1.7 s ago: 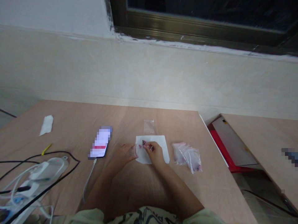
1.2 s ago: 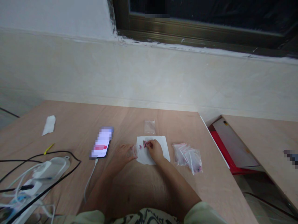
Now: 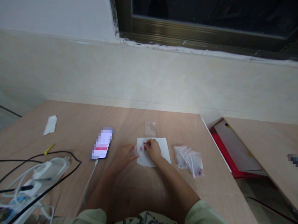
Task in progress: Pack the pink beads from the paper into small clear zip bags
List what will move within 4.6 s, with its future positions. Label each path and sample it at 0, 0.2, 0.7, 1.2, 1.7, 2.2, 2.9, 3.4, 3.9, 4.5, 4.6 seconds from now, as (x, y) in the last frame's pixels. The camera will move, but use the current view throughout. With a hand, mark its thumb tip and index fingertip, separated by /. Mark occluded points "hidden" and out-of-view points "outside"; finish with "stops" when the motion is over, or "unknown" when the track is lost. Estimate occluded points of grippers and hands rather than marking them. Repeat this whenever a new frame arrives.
small clear zip bag: (134, 151) (134, 150) (135, 150) (135, 150) (132, 151) (134, 150) (135, 151) (141, 163) (146, 164) (147, 160) (147, 159)
left hand: (137, 155)/(136, 146) (136, 155)/(135, 146) (138, 154)/(136, 146) (137, 154)/(135, 145) (134, 155)/(133, 147) (137, 154)/(135, 146) (139, 152)/(138, 146) (138, 156)/(139, 155) (140, 158)/(140, 159) (142, 153)/(142, 154) (143, 151)/(142, 153)
right hand: (146, 145)/(146, 144) (146, 144)/(145, 145) (146, 142)/(145, 140) (143, 144)/(142, 143) (141, 147)/(140, 147) (142, 144)/(142, 144) (138, 151)/(137, 150) (150, 158)/(148, 160) (155, 158)/(155, 160) (151, 152)/(153, 154) (151, 151)/(153, 154)

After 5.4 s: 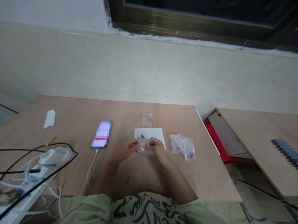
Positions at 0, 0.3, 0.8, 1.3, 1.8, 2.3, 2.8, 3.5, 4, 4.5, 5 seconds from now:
small clear zip bag: (144, 148) (142, 149) (143, 147) (145, 145) (144, 146) (143, 145) (160, 149) (197, 154) stops
small clear zip bag: (147, 119) (147, 119) (147, 119) (147, 119) (147, 119) (147, 119) (147, 119) (147, 119) (150, 118) (146, 145) (140, 150)
left hand: (140, 144)/(141, 148) (140, 144)/(141, 147) (139, 143)/(139, 147) (142, 141)/(141, 146) (143, 143)/(142, 146) (139, 146)/(140, 147) (139, 141)/(141, 143) (133, 144)/(134, 147) (132, 143)/(133, 146) (140, 148)/(139, 149) (141, 153)/(137, 154)
right hand: (144, 143)/(147, 145) (143, 148)/(141, 149) (146, 142)/(146, 145) (149, 134)/(149, 136) (147, 135)/(148, 137) (148, 140)/(148, 142) (165, 141)/(165, 146) (173, 132)/(172, 127) (154, 123)/(151, 123) (155, 143)/(155, 146) (141, 150)/(142, 154)

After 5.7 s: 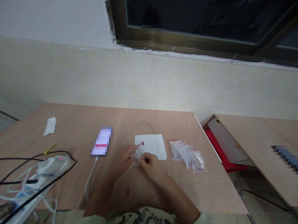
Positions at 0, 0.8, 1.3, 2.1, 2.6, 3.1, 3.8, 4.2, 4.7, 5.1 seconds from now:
small clear zip bag: (136, 159) (130, 150) stops
left hand: (134, 157)/(138, 151) (133, 154)/(131, 145) stops
right hand: (142, 162)/(142, 165) (144, 144)/(143, 142) (144, 145)/(144, 144) (143, 145)/(142, 144) (142, 144)/(140, 141) (138, 145)/(138, 143) (140, 145)/(138, 143) (139, 146)/(138, 147) (137, 145)/(137, 144) (138, 147)/(136, 143)

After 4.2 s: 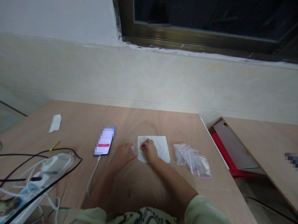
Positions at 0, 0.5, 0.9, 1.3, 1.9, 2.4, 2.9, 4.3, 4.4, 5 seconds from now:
small clear zip bag: (133, 150) (135, 150) (134, 152) (134, 151) (147, 157) (150, 159) (150, 161) (207, 168) stops
pink beads: (141, 147) (140, 146) (140, 148) (139, 146) (145, 164) hidden hidden hidden hidden hidden
left hand: (135, 154)/(133, 146) (137, 154)/(135, 145) (135, 155)/(134, 147) (136, 154)/(135, 146) (141, 153)/(142, 154) (145, 154)/(146, 156) (149, 158)/(149, 160) (138, 159)/(139, 160) stops
right hand: (142, 148)/(141, 148) (140, 147)/(140, 145) (140, 148)/(139, 145) (139, 146)/(138, 146) (154, 154)/(154, 152) (157, 155)/(156, 156) (154, 157)/(153, 160) (172, 159)/(170, 163) (171, 158)/(170, 162) (171, 159)/(170, 159)

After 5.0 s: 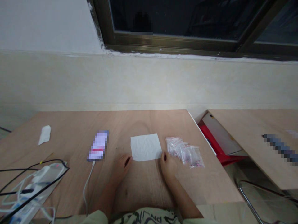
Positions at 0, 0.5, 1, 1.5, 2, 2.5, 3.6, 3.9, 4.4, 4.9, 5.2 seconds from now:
small clear zip bag: hidden hidden hidden hidden hidden (185, 154) (148, 155) (146, 156) (138, 155) (138, 151) (141, 152)
left hand: (132, 158)/(132, 160) (132, 158)/(133, 160) (132, 158)/(133, 161) (132, 158)/(133, 160) (132, 158)/(133, 159) (132, 158)/(132, 161) (142, 152)/(145, 149) (140, 156)/(141, 158) (140, 156)/(136, 160) (136, 152)/(133, 157) (133, 152)/(134, 151)
right hand: (164, 153)/(164, 154) (164, 153)/(163, 155) (164, 153)/(164, 154) (164, 153)/(163, 155) (164, 153)/(163, 155) (174, 150)/(174, 151) (153, 150)/(151, 152) (151, 150)/(151, 149) (141, 151)/(141, 158) (141, 151)/(140, 152) (141, 150)/(139, 150)

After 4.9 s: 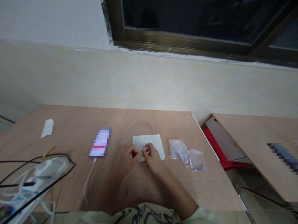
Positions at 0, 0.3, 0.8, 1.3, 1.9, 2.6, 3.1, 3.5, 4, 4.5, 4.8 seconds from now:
small clear zip bag: (141, 151) (144, 153) (139, 149) (139, 149) (139, 149) (142, 150) (142, 148) (142, 151) (144, 156) stops
left hand: (139, 152)/(136, 157) (135, 152)/(137, 151) (133, 149)/(133, 154) (133, 151)/(130, 153) (133, 146)/(132, 149) (136, 145)/(135, 147) (135, 147)/(134, 149) (136, 150)/(138, 150) (139, 151)/(140, 152) (141, 152)/(142, 154) (143, 152)/(144, 155)
right hand: (144, 151)/(143, 152) (144, 150)/(142, 150) (147, 148)/(148, 149) (147, 148)/(148, 152) (147, 148)/(149, 153) (148, 147)/(148, 152) (151, 144)/(150, 147) (149, 149)/(147, 150) (150, 152)/(150, 154) (147, 150)/(148, 153) (147, 150)/(147, 153)

